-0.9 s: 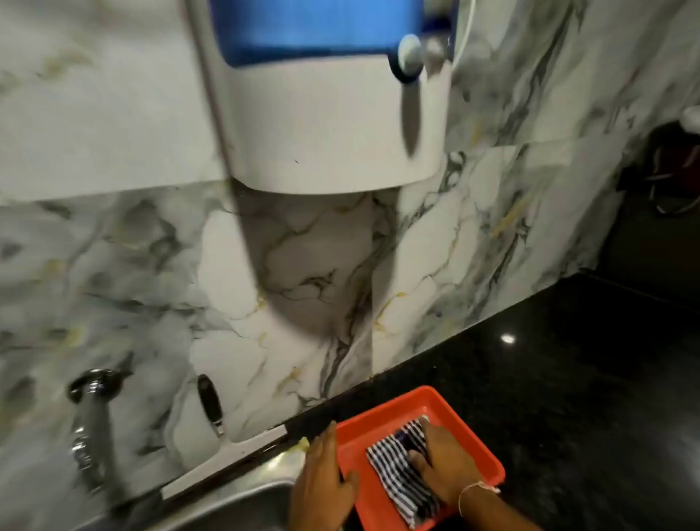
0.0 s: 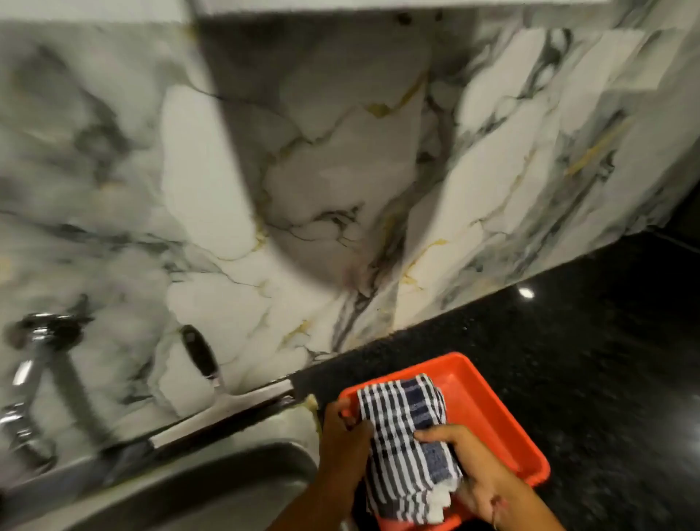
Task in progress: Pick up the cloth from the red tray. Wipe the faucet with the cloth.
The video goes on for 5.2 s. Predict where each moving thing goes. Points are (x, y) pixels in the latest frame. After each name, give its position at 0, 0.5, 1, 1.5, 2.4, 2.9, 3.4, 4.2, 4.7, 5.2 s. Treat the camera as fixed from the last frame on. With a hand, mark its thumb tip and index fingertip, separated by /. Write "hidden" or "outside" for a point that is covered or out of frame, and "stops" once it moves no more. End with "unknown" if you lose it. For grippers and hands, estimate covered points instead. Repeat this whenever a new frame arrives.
navy and white striped cloth: (407, 447) (44, 325) outside outside outside (68, 431) (69, 431) (69, 431) (63, 389) outside
left hand: (368, 429)/(356, 404) outside outside outside outside outside outside outside outside outside
right hand: (411, 444)/(391, 436) (20, 365)/(11, 344) (5, 351)/outside outside (7, 338)/outside (88, 390)/(81, 406) unknown

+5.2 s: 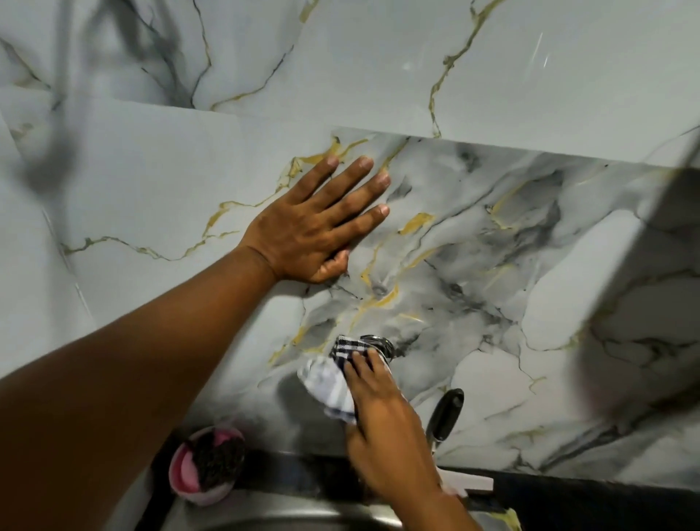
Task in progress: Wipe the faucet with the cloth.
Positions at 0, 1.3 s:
navy and white striped cloth: (339, 378) (428, 469)
left hand: (352, 234)/(387, 187) (406, 321)/(406, 298)
right hand: (350, 416)/(345, 351) (437, 463)/(442, 468)

